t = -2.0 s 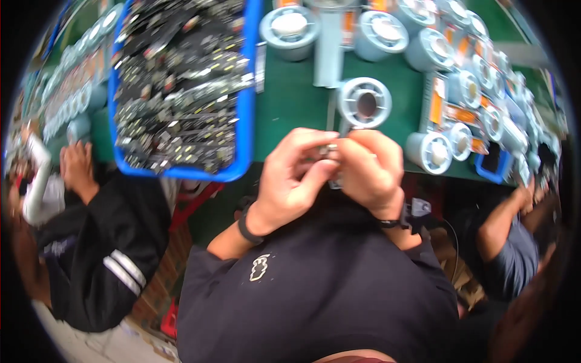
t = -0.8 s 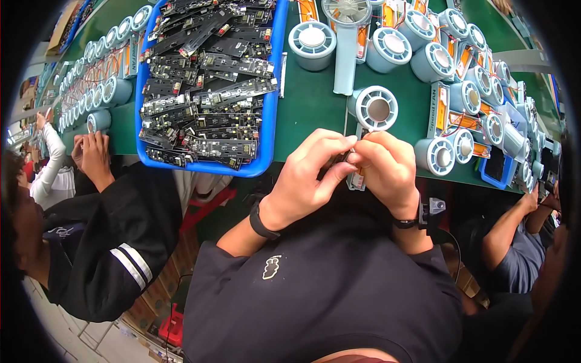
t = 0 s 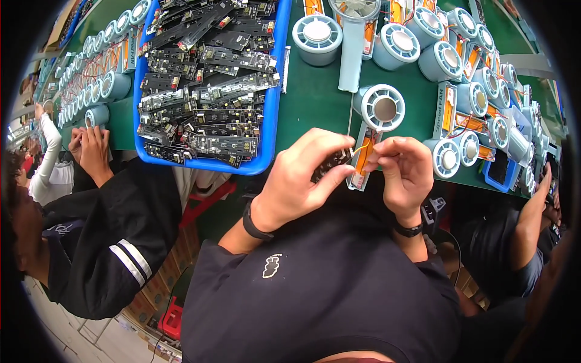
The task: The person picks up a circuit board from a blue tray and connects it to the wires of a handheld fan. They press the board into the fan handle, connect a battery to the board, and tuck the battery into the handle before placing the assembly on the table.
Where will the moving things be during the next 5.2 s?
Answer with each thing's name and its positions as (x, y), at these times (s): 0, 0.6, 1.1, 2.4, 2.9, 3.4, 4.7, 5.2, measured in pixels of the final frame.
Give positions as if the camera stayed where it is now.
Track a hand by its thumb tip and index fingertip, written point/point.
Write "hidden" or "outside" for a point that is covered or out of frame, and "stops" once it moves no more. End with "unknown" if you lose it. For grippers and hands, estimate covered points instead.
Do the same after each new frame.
black circuit board: (333, 162) (344, 157) (353, 158) (357, 153) (356, 154) (354, 154) hidden (406, 175)
left hand: (344, 168)/(349, 139) (348, 162)/(360, 132) (354, 158)/(370, 137) (363, 160)/(367, 126) (362, 161)/(367, 130) (360, 161)/(366, 129) (383, 159)/(396, 140) (378, 155)/(380, 146)
right hand: (373, 159)/(394, 137) (375, 156)/(379, 145) (377, 141)/(373, 136) (381, 140)/(383, 132) (372, 143)/(373, 134) (367, 146)/(372, 140) (380, 170)/(382, 166) (396, 159)/(403, 152)

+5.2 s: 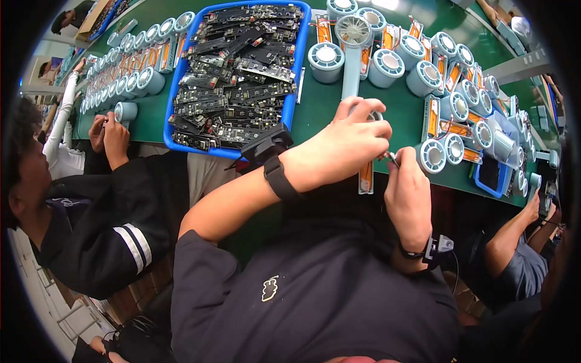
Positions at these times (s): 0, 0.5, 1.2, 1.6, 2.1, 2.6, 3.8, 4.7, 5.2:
light blue handheld fan: (366, 134) (368, 136) (370, 129) (369, 138) (362, 140) (348, 139) outside outside hidden
black circuit board: (393, 160) (384, 159) (387, 164) (386, 170) (368, 158) (357, 169) outside outside hidden
light blue handheld fan: (352, 53) (352, 53) (352, 53) (352, 53) (352, 53) (352, 53) (362, 49) (381, 135) (378, 136)
black circuit board: hidden hidden hidden hidden hidden hidden hidden (272, 74) (327, 161)
left hand: (372, 158)/(374, 151) (369, 147)/(368, 141) (362, 154)/(362, 143) (359, 147)/(360, 143) (356, 150)/(354, 147) (340, 154)/(338, 148) (379, 46)/(365, 17) (266, 78)/(275, 65) (321, 170)/(334, 162)
right hand: (389, 163)/(394, 156) (385, 163)/(386, 141) (381, 165)/(391, 148) (378, 167)/(388, 152) (382, 173)/(383, 157) (377, 167)/(375, 149) (368, 152)/(369, 151) (371, 161)/(389, 140) (396, 166)/(401, 149)

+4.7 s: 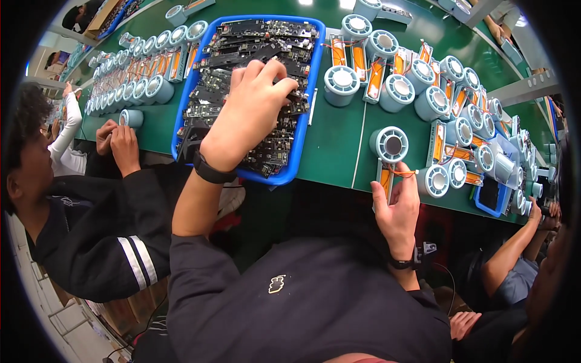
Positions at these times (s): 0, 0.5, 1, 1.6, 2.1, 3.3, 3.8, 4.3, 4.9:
black circuit board: (286, 93) (339, 186) (349, 179) (381, 171) (381, 167) (353, 160) stops
left hand: (280, 96)/(289, 85) (332, 193)/(346, 187) (357, 187)/(359, 166) (384, 173)/(384, 158) (384, 170)/(385, 156) (364, 156)/(362, 148) (364, 159)/(364, 148) stops
right hand: (377, 184)/(396, 163) (402, 188)/(407, 173) (388, 194)/(389, 192) (404, 188)/(402, 189) (386, 195)/(390, 197) (392, 190)/(395, 192) (397, 189)/(393, 185) (403, 183)/(401, 172) (398, 188)/(398, 180)

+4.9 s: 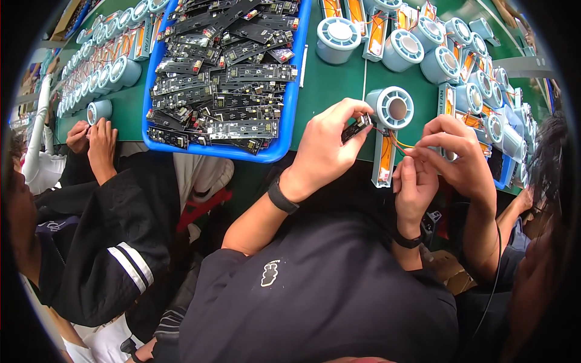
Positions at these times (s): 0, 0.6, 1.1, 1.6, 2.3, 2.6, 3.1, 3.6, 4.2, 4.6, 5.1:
light blue handheld fan: (389, 126) (389, 126) (389, 126) (389, 126) (389, 126) (389, 126) (389, 126) (383, 116) stops
black circuit board: (356, 127) (356, 127) (356, 127) (356, 130) (351, 125) (352, 126) (354, 120) (339, 112) (338, 114) (349, 126) (350, 129)
left hand: (367, 128)/(370, 112) (367, 128)/(371, 112) (367, 127)/(370, 112) (369, 134)/(369, 116) (360, 127)/(366, 115) (358, 125)/(369, 116) (371, 126)/(369, 107) (363, 118)/(357, 101) (361, 116)/(350, 87) (371, 131)/(366, 99) (368, 129)/(372, 110)
right hand: (406, 157)/(405, 148) (404, 158)/(403, 151) (405, 156)/(403, 151) (402, 156)/(400, 152) (409, 157)/(404, 155) (403, 160)/(404, 159) (410, 165)/(422, 161) (386, 153)/(388, 149) (387, 150)/(391, 136) (380, 136)/(384, 125) (378, 131)/(379, 128)

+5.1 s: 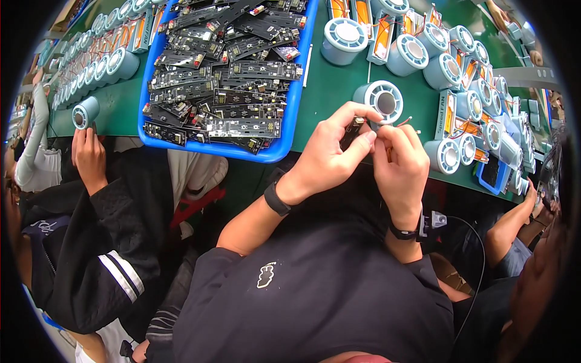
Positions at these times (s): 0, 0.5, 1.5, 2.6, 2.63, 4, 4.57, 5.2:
black circuit board: (352, 131) (345, 126) (345, 126) (348, 132) (347, 131) (361, 137) (365, 134) (358, 135)
left hand: (371, 132)/(375, 112) (366, 128)/(370, 113) (365, 128)/(369, 116) (369, 141)/(368, 123) (369, 140)/(368, 121) (369, 140)/(373, 129) (378, 144)/(379, 124) (370, 141)/(374, 124)
right hand: (379, 134)/(381, 131) (396, 142)/(398, 137) (388, 136)/(392, 129) (382, 152)/(387, 136) (381, 152)/(387, 135) (378, 137)/(379, 132) (379, 132)/(382, 124) (376, 134)/(379, 126)

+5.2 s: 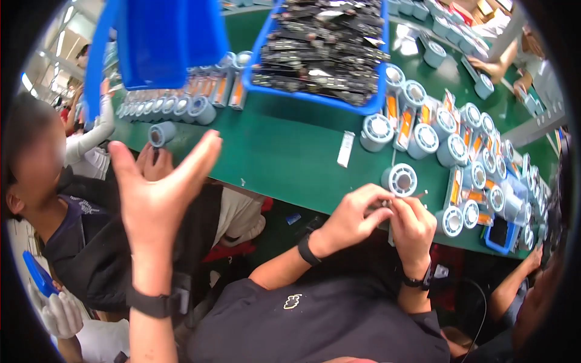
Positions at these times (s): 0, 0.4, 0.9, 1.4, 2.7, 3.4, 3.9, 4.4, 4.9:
left hand: (388, 210)/(392, 196) (384, 204)/(388, 194) (382, 204)/(386, 192) (382, 202)/(384, 193) (380, 207)/(387, 200) (386, 219)/(391, 205) (387, 222)/(391, 204) (382, 211)/(390, 202) (389, 221)/(393, 201)
right hand: (394, 205)/(396, 198) (400, 213)/(404, 207) (400, 217)/(404, 207) (401, 219)/(403, 205) (393, 216)/(396, 212) (393, 209)/(396, 206) (395, 208)/(397, 206) stops

